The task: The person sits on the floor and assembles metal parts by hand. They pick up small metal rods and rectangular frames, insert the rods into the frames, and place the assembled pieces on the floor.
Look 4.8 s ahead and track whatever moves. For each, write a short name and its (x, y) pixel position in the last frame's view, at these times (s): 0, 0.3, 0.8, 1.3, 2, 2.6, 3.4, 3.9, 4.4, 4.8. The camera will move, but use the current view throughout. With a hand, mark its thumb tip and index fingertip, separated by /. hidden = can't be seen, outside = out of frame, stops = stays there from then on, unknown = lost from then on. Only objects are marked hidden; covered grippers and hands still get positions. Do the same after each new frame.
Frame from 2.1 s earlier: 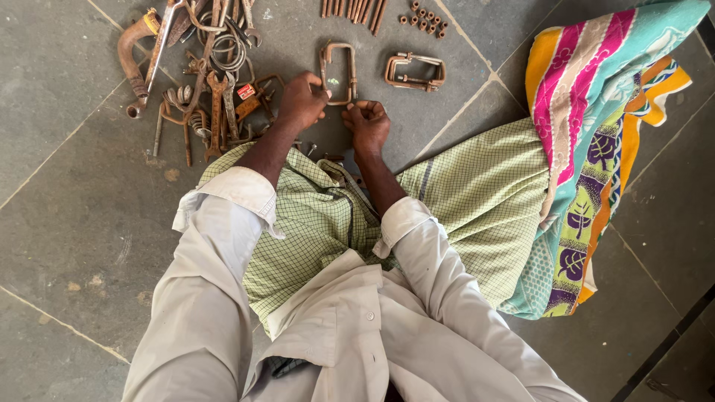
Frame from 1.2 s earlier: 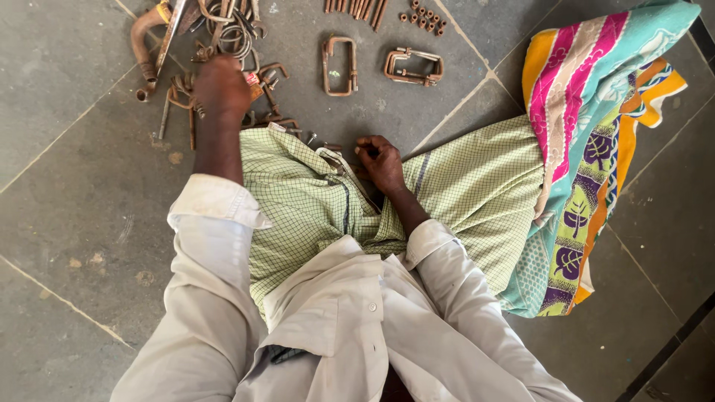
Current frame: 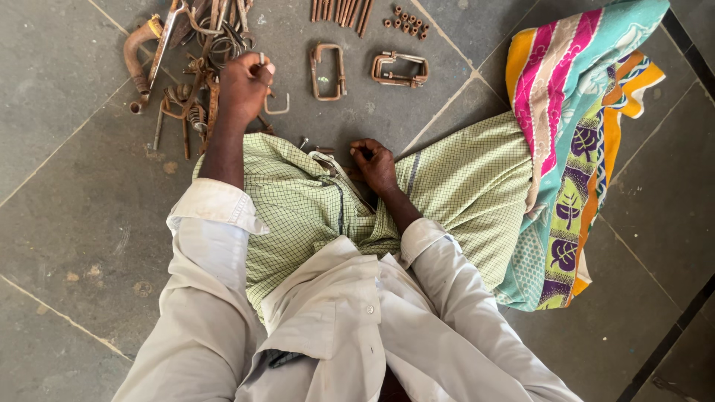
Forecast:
rusty square U-bolt: (267, 94) (299, 113) (327, 102) (320, 80) stops
left hand: (271, 70)/(272, 68) (304, 89)/(307, 90) (331, 75)/(333, 81) (317, 56)/(318, 60) (313, 59)/(313, 60) (308, 55)/(305, 55) (308, 98)/(307, 89) (283, 126)/(273, 124) (285, 147)/(276, 136) (283, 140)/(275, 128)
right hand: (353, 152)/(353, 146) (350, 150)/(352, 145) (352, 118)/(350, 114) (344, 94)/(345, 87) (342, 89)/(343, 85) (352, 94)/(353, 90) (424, 361)/(432, 362) (346, 154)/(342, 137) (326, 183)/(323, 174) (327, 185)/(323, 176)

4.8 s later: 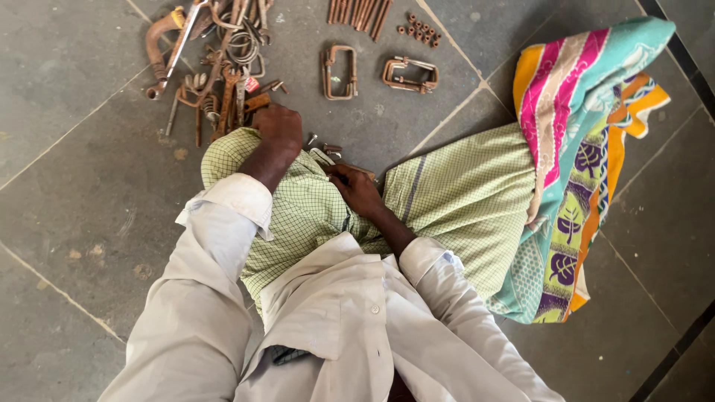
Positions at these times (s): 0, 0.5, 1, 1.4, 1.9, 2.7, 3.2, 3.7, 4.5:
flat rusty metal plate: (257, 102) (257, 102) hidden hidden hidden hidden (265, 91) (256, 71) (250, 79)
left hand: (289, 135)/(282, 123) (289, 140)/(280, 131) (275, 119)/(273, 112) (274, 118)/(272, 113) (283, 107)/(275, 94) (252, 71)/(244, 62) (254, 71)/(262, 57) (227, 58)/(224, 42) (274, 115)/(254, 89)
right hand: (330, 180)/(327, 171) (329, 178)/(327, 171) (329, 180)/(326, 172) (329, 178)/(326, 169) (344, 148)/(344, 140) (347, 146)/(347, 141) (347, 145)/(347, 139) (347, 145)/(347, 140) (346, 151)/(346, 146)

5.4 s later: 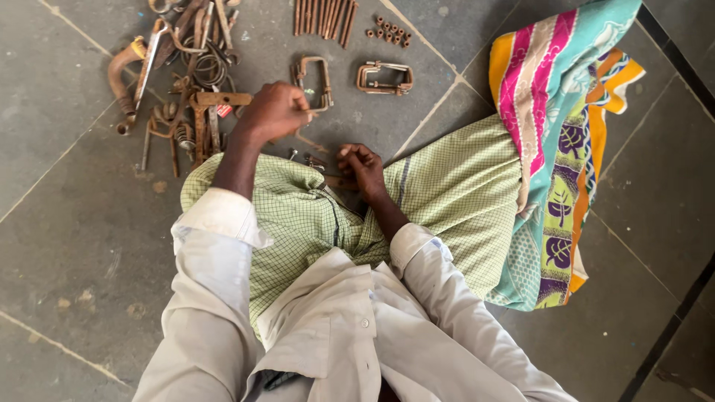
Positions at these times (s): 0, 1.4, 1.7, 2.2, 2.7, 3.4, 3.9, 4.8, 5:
rusty square U-bolt: (302, 130) (315, 84) (313, 83) (315, 85) (314, 86) (309, 82) stops
rusty square U-bolt with nut: hidden (242, 98) (242, 98) (242, 98) (242, 98) (242, 98) (244, 114) (336, 135) (343, 131)
left hand: (308, 118)/(307, 115) (308, 47)/(309, 48) (307, 50)/(308, 49) (308, 57)/(307, 55) (304, 55)/(305, 55) unknown
right hand: (346, 151)/(342, 147) (339, 88)/(340, 83) (337, 85)/(340, 78) (334, 88)/(339, 81) (334, 90)/(339, 80) (286, 145)/(284, 134) (269, 135)/(270, 130) (355, 155)/(350, 154) (362, 154)/(356, 152)

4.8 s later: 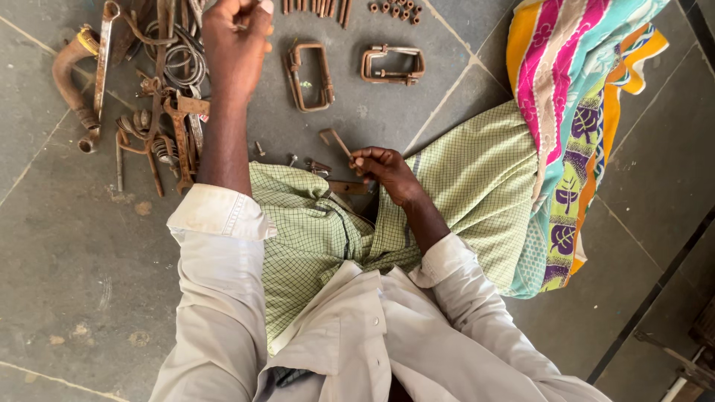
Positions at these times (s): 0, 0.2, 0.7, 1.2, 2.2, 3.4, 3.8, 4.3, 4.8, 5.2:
rusty square U-bolt with nut: (342, 146) (350, 142) (371, 121) (340, 94) (303, 101) (336, 57) (328, 73) stops
left hand: (269, 2)/(268, 5) (277, 11)/(275, 15) (298, 31)/(295, 39) (314, 52)/(316, 61) (306, 66)/(306, 63) (365, 86)/(348, 82) (308, 41)/(305, 49) (303, 56)/(297, 62) (302, 58)/(296, 60) (296, 57)/(294, 64)
right hand: (359, 160)/(353, 157) (366, 159)/(360, 155) (387, 145)/(380, 140) (366, 118)/(359, 114) (325, 126)/(325, 117) (348, 91)/(350, 80) (350, 96)/(346, 90) (339, 111)/(335, 105) stops

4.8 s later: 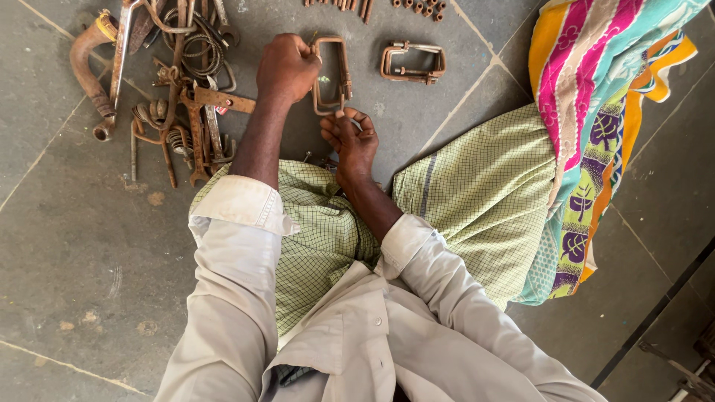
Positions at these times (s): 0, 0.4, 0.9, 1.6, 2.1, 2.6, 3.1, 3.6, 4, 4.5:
grey and rusty square U-bolt: hidden hidden hidden hidden hidden hidden hidden (262, 148) (262, 148) (317, 142)
left hand: (316, 58)/(310, 59) (310, 56)/(308, 64) (311, 58)/(304, 62) (307, 54)/(305, 55) (302, 43)/(299, 48) (215, 56)/(207, 61) (245, 136)/(238, 126) (230, 108)/(222, 99) (197, 106)/(184, 81) (316, 99)/(322, 89)
right hand: (342, 113)/(345, 111) (346, 115)/(345, 111) (365, 116)/(361, 114) (362, 115)/(359, 115) (363, 114)/(359, 114) (350, 118)/(347, 116) (349, 129)/(345, 126) (347, 130)/(343, 126) (348, 127)/(344, 123) (350, 126)/(339, 126)

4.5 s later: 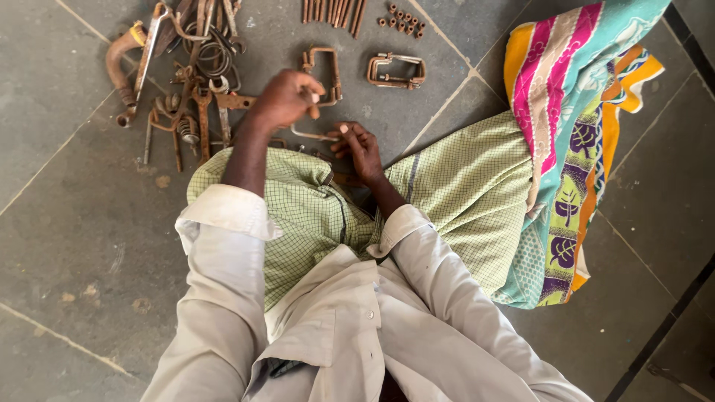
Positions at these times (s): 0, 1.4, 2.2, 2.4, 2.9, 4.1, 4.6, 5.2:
grey and rusty square U-bolt: (313, 135) (350, 142) (351, 133) (349, 135) (353, 137) (352, 152) (349, 147) (351, 137)
white plastic pipe fitting: hidden hidden hidden hidden hidden (218, 98) (194, 80) (159, 53)
left hand: (313, 98)/(319, 91) (277, 150)/(271, 134) (319, 30)/(313, 38) (290, 27)/(286, 32) (298, 84)/(287, 91) (224, 104)/(209, 91) (181, 43)/(165, 32) (300, 42)/(285, 57)
right hand: (345, 127)/(336, 129) (365, 121)/(355, 121) (369, 118)/(360, 119) (368, 118)/(359, 119) (367, 116)/(357, 119) (364, 127)/(356, 130) (363, 124)/(355, 128) (372, 120)/(362, 120)

